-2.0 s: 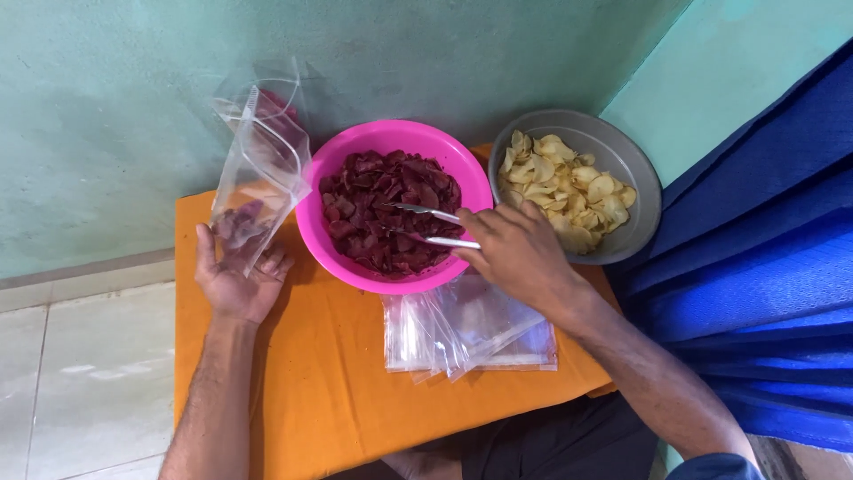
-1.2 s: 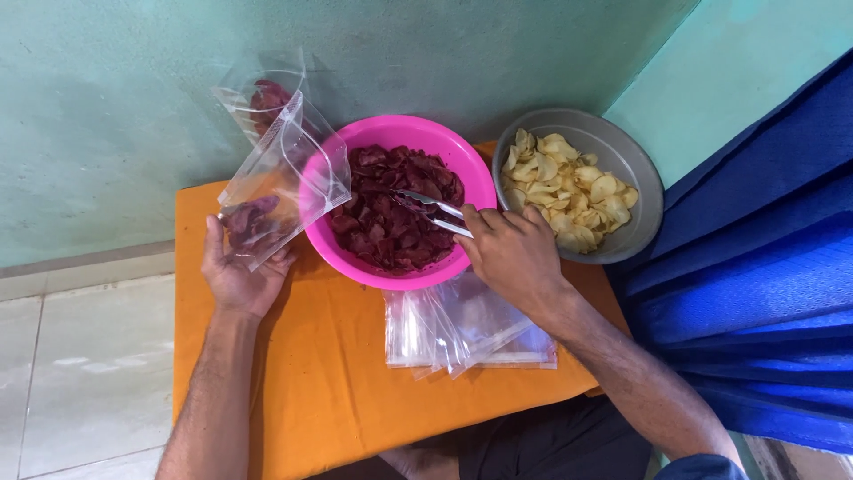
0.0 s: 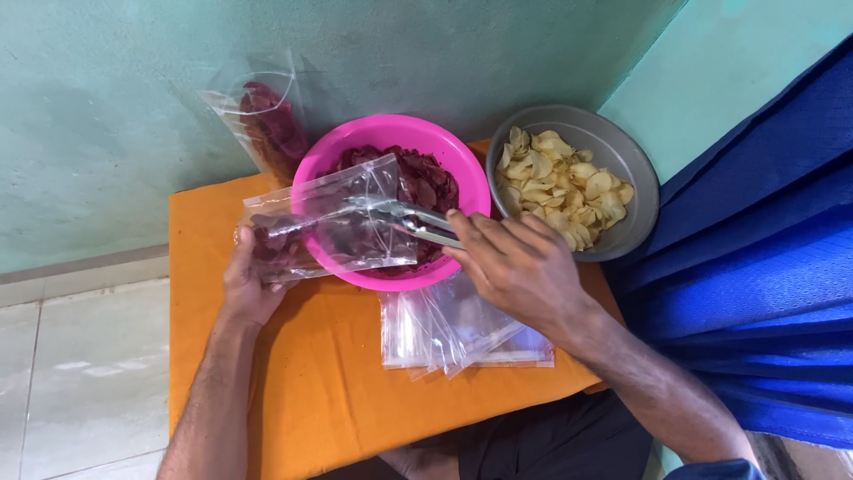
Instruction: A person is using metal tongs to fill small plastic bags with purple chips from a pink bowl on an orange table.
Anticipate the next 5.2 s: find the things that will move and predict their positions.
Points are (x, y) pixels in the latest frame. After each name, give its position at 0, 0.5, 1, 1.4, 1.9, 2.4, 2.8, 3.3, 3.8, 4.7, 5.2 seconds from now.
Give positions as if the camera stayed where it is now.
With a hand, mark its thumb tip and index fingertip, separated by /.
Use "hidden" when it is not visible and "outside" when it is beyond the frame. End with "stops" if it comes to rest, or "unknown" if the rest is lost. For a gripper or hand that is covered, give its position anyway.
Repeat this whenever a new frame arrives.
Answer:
metal tongs: (420, 223) (387, 234) (364, 236) (362, 230) (387, 225) (469, 214) (446, 218) (462, 200) (480, 204) (441, 235) (388, 230)
clear plastic bag with a few purple chips: (333, 221) (331, 229) (331, 233) (332, 229) (329, 226) (257, 181) (248, 161) (261, 164) (268, 178) (321, 233) (328, 231)
left hand: (240, 226)/(286, 241) (246, 228)/(292, 241) (255, 234)/(289, 243) (261, 232)/(297, 235) (250, 233)/(287, 227) (185, 229)/(228, 200) (236, 241)/(231, 214) (209, 228)/(234, 206) (208, 222)/(242, 201) (256, 258)/(247, 218) (266, 257)/(256, 213)
right hand: (451, 247)/(454, 219) (415, 261)/(409, 225) (406, 265)/(394, 229) (404, 249)/(398, 228) (428, 256)/(413, 207) (497, 236)/(494, 199) (464, 240)/(463, 203) (480, 230)/(486, 186) (500, 225)/(505, 206) (502, 249)/(479, 244) (425, 228)/(439, 265)

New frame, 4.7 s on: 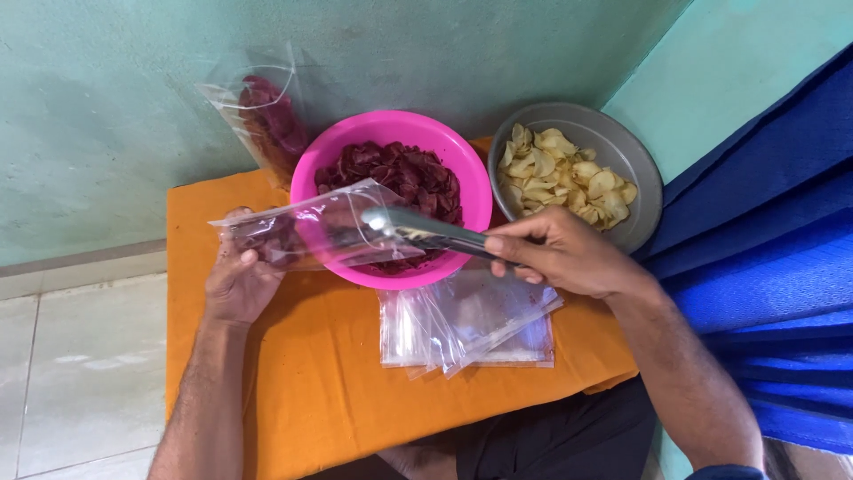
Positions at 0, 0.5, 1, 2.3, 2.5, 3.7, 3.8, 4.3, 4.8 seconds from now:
metal tongs: (440, 233) (386, 227) (383, 226) (392, 202) (424, 193) (442, 151) (432, 153) (408, 147) (394, 193)
clear plastic bag with a few purple chips: (320, 229) (326, 228) (334, 225) (322, 212) (319, 211) (242, 164) (250, 170) (239, 180) (250, 185)
left hand: (254, 254)/(245, 213) (263, 253)/(255, 208) (281, 256)/(264, 207) (261, 232)/(257, 216) (254, 229)/(250, 213) (233, 244)/(221, 199) (217, 235)/(222, 204) (154, 227)/(228, 223) (143, 224)/(221, 227)
right hand: (501, 248)/(479, 243) (424, 226)/(438, 263) (415, 213)/(422, 212) (414, 164)/(418, 177) (448, 153)/(448, 167) (442, 188)/(463, 135) (430, 202)/(452, 137) (415, 178)/(432, 135) (414, 216)/(411, 177)

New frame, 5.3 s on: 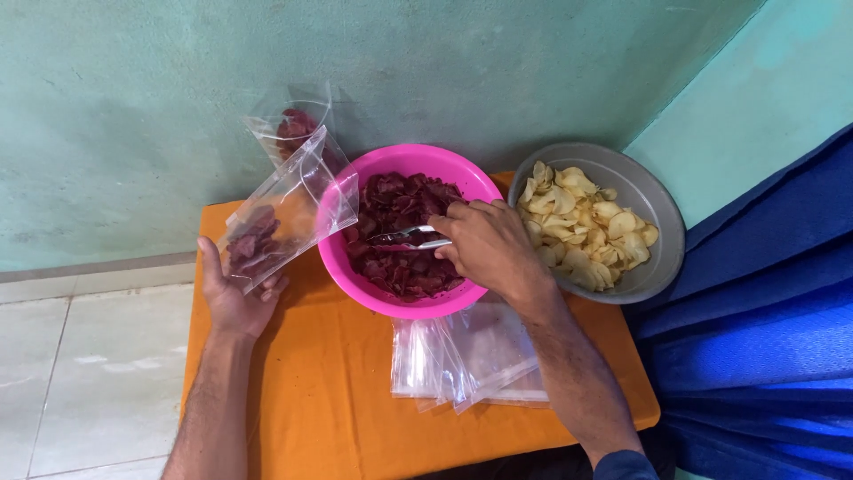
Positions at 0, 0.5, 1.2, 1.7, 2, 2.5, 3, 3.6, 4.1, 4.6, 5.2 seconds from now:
metal tongs: (416, 237) (432, 243) (482, 209) (462, 194) (457, 193) (484, 194) (490, 214) (405, 261) (381, 266) (375, 257) (466, 195)
clear plastic bag with a few purple chips: (289, 213) (294, 214) (298, 214) (298, 214) (300, 216) (308, 212) (329, 222) (345, 255) (338, 263) (341, 256) (284, 195)
left hand: (191, 230)/(253, 252) (195, 227)/(259, 243) (197, 225)/(258, 243) (198, 228)/(259, 241) (200, 230)/(262, 240) (210, 232)/(277, 222) (236, 239)/(287, 235) (252, 243)/(295, 237) (245, 246)/(287, 243) (253, 247)/(288, 245) (234, 243)/(232, 234)
right hand: (439, 255)/(435, 227) (456, 260)/(454, 245) (502, 235)/(504, 205) (495, 203)/(482, 184) (486, 195)/(474, 185) (508, 213)/(502, 191) (515, 228)/(508, 204) (433, 267)/(420, 247) (417, 268)/(402, 256) (420, 257)/(399, 245) (480, 222)/(495, 216)

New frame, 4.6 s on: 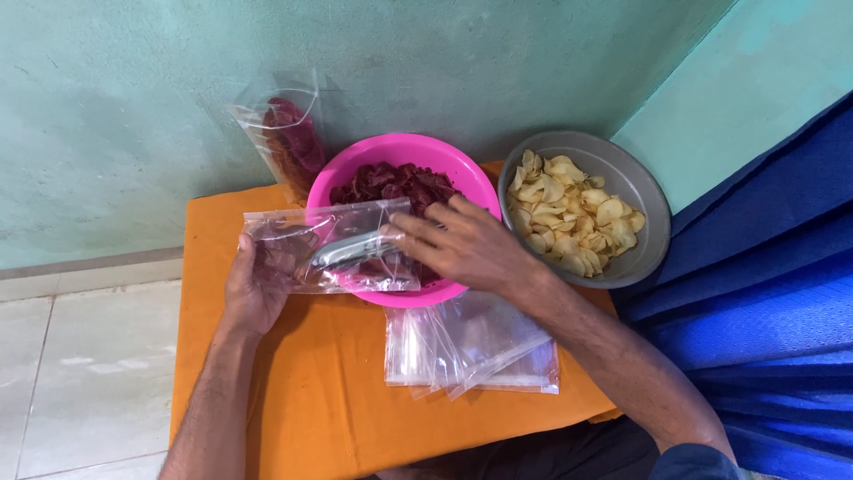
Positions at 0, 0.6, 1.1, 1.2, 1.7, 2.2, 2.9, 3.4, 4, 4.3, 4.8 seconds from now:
metal tongs: (367, 247) (457, 183) (420, 204) (416, 215) (408, 225) (404, 243) (449, 191) (425, 205) (371, 237) (377, 232) (381, 226)
clear plastic bag with a few purple chips: (332, 248) (273, 187) (268, 185) (267, 186) (271, 191) (276, 194) (290, 208) (314, 222) (348, 251) (349, 248) (337, 236)
left hand: (242, 240)/(278, 238) (222, 235)/(221, 226) (214, 229)/(220, 209) (213, 229)/(220, 206) (218, 227)/(218, 213) (223, 229)/(218, 215) (223, 232)/(232, 213) (241, 235)/(254, 236) (269, 252)/(283, 213) (269, 248)/(293, 219) (266, 241)/(281, 213)
right hand: (412, 246)/(391, 234) (471, 210)/(486, 205) (471, 245)/(434, 205) (471, 250)/(433, 215) (427, 249)/(439, 250) (423, 254)/(433, 252) (488, 220)/(500, 186) (462, 224)/(473, 200) (417, 244)/(418, 228) (419, 240)/(426, 229) (422, 243)/(418, 211)

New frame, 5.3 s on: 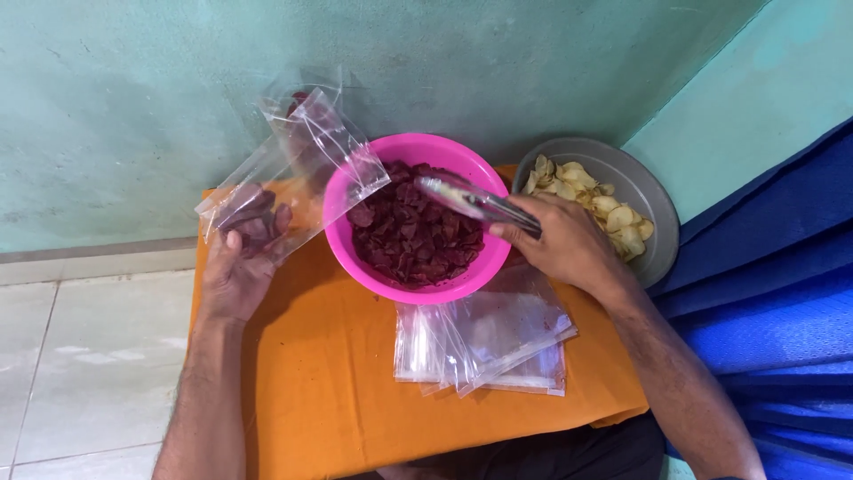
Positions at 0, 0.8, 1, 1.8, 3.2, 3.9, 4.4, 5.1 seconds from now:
metal tongs: (477, 203) (415, 221) (415, 215) (483, 205) (419, 252) (500, 206) (493, 199) (466, 204)
clear plastic bag with a few purple chips: (293, 183) (283, 174) (287, 174) (313, 207) (337, 247) (289, 190) stops
left hand: (232, 227)/(254, 200) (251, 231)/(253, 193) (253, 231)/(247, 195) (245, 235)/(262, 210) (276, 244)/(283, 213) (221, 211)/(231, 209) stops
right hand: (491, 227)/(502, 202) (442, 221)/(427, 208) (444, 224)/(431, 206) (509, 230)/(502, 203) (457, 272)/(442, 245) (523, 229)/(523, 201) (510, 223)/(516, 199) (492, 234)/(494, 198)

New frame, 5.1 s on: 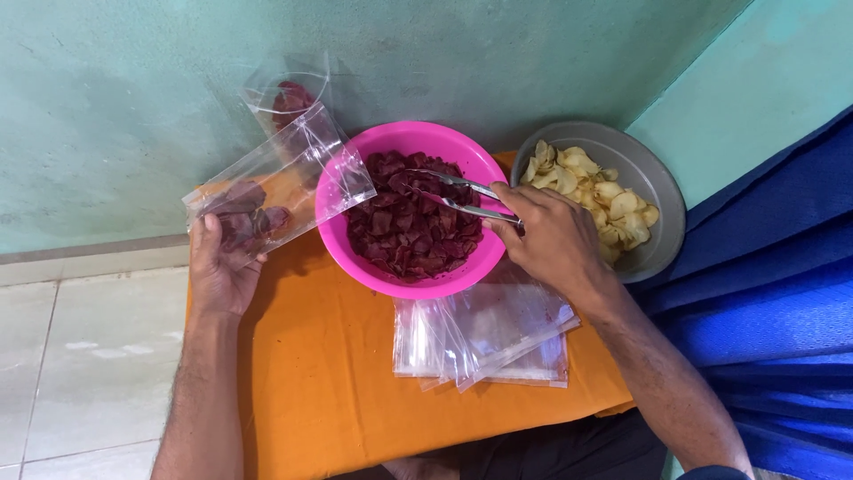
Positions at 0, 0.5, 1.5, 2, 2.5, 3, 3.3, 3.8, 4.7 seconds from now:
metal tongs: (462, 195) (439, 232) (467, 221) (454, 241) (497, 226) (426, 257) (424, 258) (435, 254) (385, 257)
clear plastic bag with a few purple chips: (280, 185) (283, 187) (300, 205) (317, 215) (327, 217) (346, 245) stops
left hand: (205, 211)/(217, 207) (207, 210)/(218, 207) (213, 216)/(257, 206) (231, 219)/(281, 213) (256, 223)/(265, 208) (273, 233)/(284, 212) (269, 230)/(284, 211) (267, 232)/(286, 204) (310, 271)/(293, 196)
right hand: (490, 225)/(491, 187) (475, 243)/(457, 226) (513, 256)/(497, 231) (489, 267)/(472, 245) (520, 256)/(520, 211) (476, 260)/(453, 243) (474, 260)/(451, 245) (462, 274)/(455, 240) (425, 277)/(452, 265)

